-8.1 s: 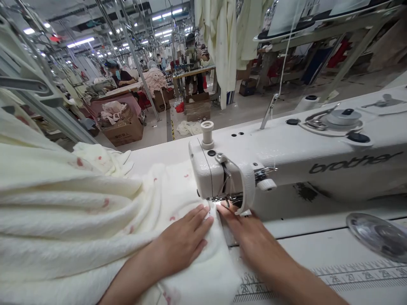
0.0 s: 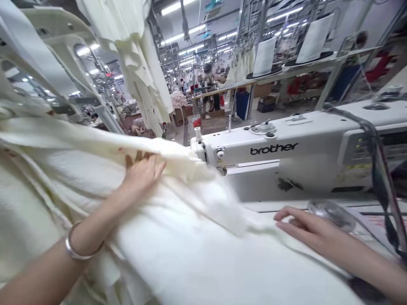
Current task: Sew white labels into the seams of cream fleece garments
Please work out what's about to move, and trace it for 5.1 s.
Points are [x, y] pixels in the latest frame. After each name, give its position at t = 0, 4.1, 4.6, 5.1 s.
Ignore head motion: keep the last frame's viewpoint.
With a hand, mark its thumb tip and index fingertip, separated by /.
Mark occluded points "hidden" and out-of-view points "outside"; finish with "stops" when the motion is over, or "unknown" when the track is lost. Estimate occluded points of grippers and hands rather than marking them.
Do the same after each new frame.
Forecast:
cream fleece garment with pink print: [172, 216] [102, 180] [102, 180] [145, 191]
small white label: hidden [190, 224] [190, 209] hidden
left hand: [163, 158]/[156, 160] [187, 222]/[184, 234] [190, 202]/[187, 213] [199, 190]/[199, 193]
right hand: [287, 218]/[280, 220] [195, 204]/[186, 224] [189, 199]/[193, 214] [217, 223]/[209, 213]

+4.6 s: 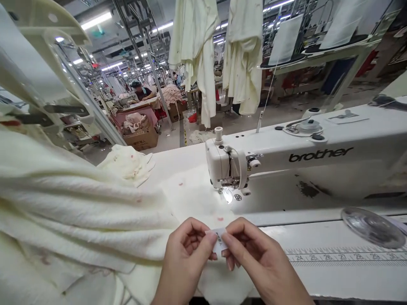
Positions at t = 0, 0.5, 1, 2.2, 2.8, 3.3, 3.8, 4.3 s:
cream fleece garment with pink print: [108, 220] [147, 221] [153, 209] [162, 211] [161, 208] [159, 209] [158, 206] [153, 208]
small white label: [219, 241] hidden hidden [228, 211] [229, 209] [229, 210] [227, 211] [223, 198]
left hand: [219, 232]/[213, 241] [214, 201]/[215, 205] [216, 194]/[215, 197] [224, 206]/[222, 211] [221, 227]/[230, 211] [214, 227]/[231, 214] [211, 227]/[230, 215] [209, 217]/[223, 206]
right hand: [221, 230]/[225, 247] [243, 245]/[232, 232] [236, 238]/[229, 237] [240, 224]/[234, 212] [240, 221]/[233, 212] [240, 222]/[233, 213] [241, 217]/[234, 210] unknown

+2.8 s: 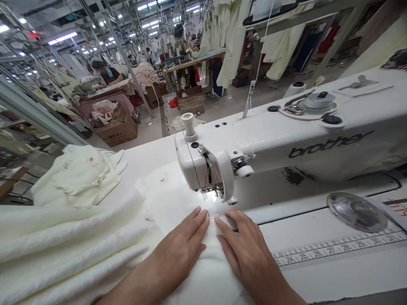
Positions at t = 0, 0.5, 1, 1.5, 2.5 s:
cream fleece garment with pink print: [118, 241] [116, 243] [113, 235] [110, 236] [116, 233]
small white label: [211, 217] [211, 217] [209, 218] [204, 201] [203, 198]
left hand: [203, 242]/[213, 221] [196, 240]/[214, 221] [192, 240]/[213, 221] [190, 226]/[205, 210] [189, 222]/[206, 206]

